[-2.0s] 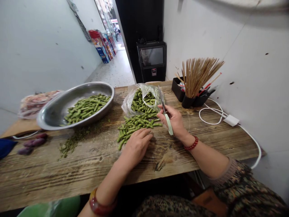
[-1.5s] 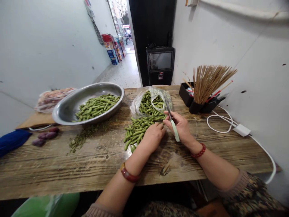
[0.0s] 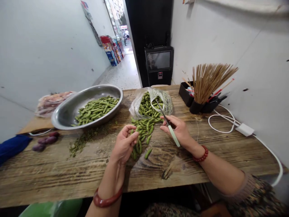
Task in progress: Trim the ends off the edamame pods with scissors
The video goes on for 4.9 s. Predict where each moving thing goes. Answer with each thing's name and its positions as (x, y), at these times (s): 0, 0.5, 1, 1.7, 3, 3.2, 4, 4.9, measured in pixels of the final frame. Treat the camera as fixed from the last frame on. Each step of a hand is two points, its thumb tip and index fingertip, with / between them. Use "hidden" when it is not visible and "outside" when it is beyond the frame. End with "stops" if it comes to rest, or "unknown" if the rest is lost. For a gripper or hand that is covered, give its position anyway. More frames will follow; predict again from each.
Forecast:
scissors with pale green handle: (168, 125) (158, 136) (156, 136) (155, 136) (159, 134) (156, 136) stops
handful of green edamame pods: (132, 132) (135, 135) (139, 135) (139, 136) (140, 134) (138, 137) stops
left hand: (141, 132)/(137, 129) (139, 132)/(139, 131) (144, 133)/(144, 133) (146, 135)/(146, 132) (144, 133)/(142, 132) (142, 134)/(141, 132) (146, 135)/(145, 136) (134, 127)/(136, 129)
right hand: (161, 127)/(161, 118) (155, 145)/(152, 132) (154, 146)/(151, 133) (153, 148)/(149, 131) (154, 145)/(152, 129) (152, 149)/(150, 131) (152, 149)/(150, 132) (154, 146)/(151, 132)

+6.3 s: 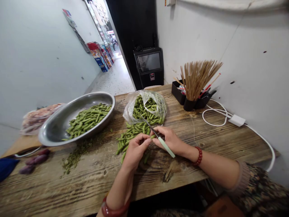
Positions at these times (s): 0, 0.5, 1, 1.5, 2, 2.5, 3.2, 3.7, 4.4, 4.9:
handful of green edamame pods: (149, 138) (136, 139) (136, 140) (135, 140) (135, 140) (134, 139) (136, 143) (135, 142) (134, 140) (136, 142)
left hand: (152, 140)/(152, 140) (141, 134)/(140, 133) (144, 135)/(145, 135) (142, 136)/(139, 137) (141, 136)/(142, 133) (141, 137)/(141, 135) (138, 134)/(139, 136) (146, 143)/(146, 145) (143, 137)/(142, 136) (145, 139)/(146, 136)
right hand: (154, 140)/(151, 137) (152, 146)/(150, 132) (152, 149)/(150, 137) (152, 144)/(151, 133) (152, 150)/(149, 135) (152, 149)/(149, 136) (153, 143)/(150, 131) (153, 144)/(150, 132) (152, 153)/(148, 135) (152, 155)/(148, 137)

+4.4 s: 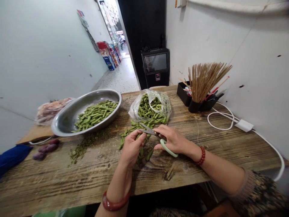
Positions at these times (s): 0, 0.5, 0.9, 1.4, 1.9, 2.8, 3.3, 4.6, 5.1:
left hand: (147, 134)/(146, 133) (149, 136)/(150, 134) (149, 136)/(150, 134) (144, 132)/(141, 131) (148, 134)/(147, 133) (145, 136)/(146, 137) (144, 137)/(145, 138) (141, 131)/(143, 131) (147, 136)/(148, 135)
right hand: (155, 150)/(152, 133) (155, 152)/(152, 134) (156, 148)/(153, 136) (155, 147)/(152, 131) (155, 148)/(152, 133) (156, 143)/(154, 130) (156, 142)/(154, 131) (156, 146)/(153, 135) (156, 150)/(153, 135)

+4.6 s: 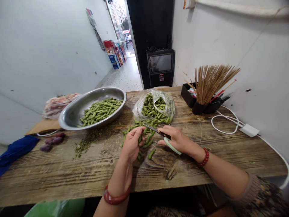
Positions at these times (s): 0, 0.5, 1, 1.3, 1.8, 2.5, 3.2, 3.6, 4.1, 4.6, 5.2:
left hand: (145, 129)/(146, 129) (151, 134)/(151, 133) (150, 133)/(148, 134) (146, 130)/(144, 130) (149, 132)/(147, 132) (139, 127)/(138, 132) (147, 140)/(147, 141) (150, 134)/(148, 132) (151, 134)/(150, 133) (151, 135)/(149, 135) (147, 131)/(146, 128)

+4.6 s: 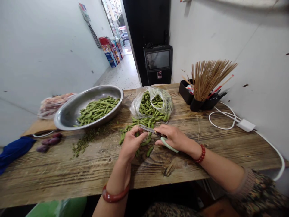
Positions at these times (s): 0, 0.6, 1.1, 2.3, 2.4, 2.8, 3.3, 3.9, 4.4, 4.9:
scissors with pale green handle: (158, 134) (158, 133) (158, 133) (161, 128) (161, 128) (160, 129) (160, 131) (157, 133) stops
left hand: (148, 133)/(146, 133) (144, 130)/(143, 126) (148, 132)/(147, 130) (149, 138)/(148, 140) (150, 141)/(148, 142) (148, 137)/(147, 138) (143, 129)/(146, 127) (147, 132)/(145, 130) (150, 134)/(149, 132) (147, 132)/(145, 132)
right hand: (157, 144)/(153, 132) (156, 144)/(152, 130) (156, 144)/(152, 131) (157, 138)/(155, 126) (157, 138)/(155, 127) (156, 138)/(155, 126) (156, 140)/(154, 129) (155, 147)/(152, 131) (155, 147)/(152, 133) (156, 144)/(153, 132)

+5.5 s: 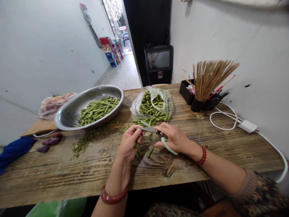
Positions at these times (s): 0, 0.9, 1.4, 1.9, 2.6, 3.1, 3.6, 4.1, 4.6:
scissors with pale green handle: (158, 133) (160, 134) (160, 130) (162, 130) (161, 127) (162, 125) (153, 124) (153, 128) (153, 126)
handful of green edamame pods: (136, 141) (137, 142) (129, 137) hidden hidden hidden hidden hidden hidden
green edamame pod: hidden hidden hidden hidden hidden (137, 128) (142, 128) (143, 130) (142, 130)
left hand: (143, 128)/(142, 129) (145, 129)/(143, 133) (133, 124)/(130, 128) unknown
right hand: (156, 146)/(153, 130) (156, 144)/(153, 131) (157, 139)/(155, 128) (157, 138)/(156, 127) (157, 135)/(157, 125) (157, 132)/(157, 122) (144, 126)/(146, 121) (146, 131)/(146, 121) (145, 129)/(146, 118)

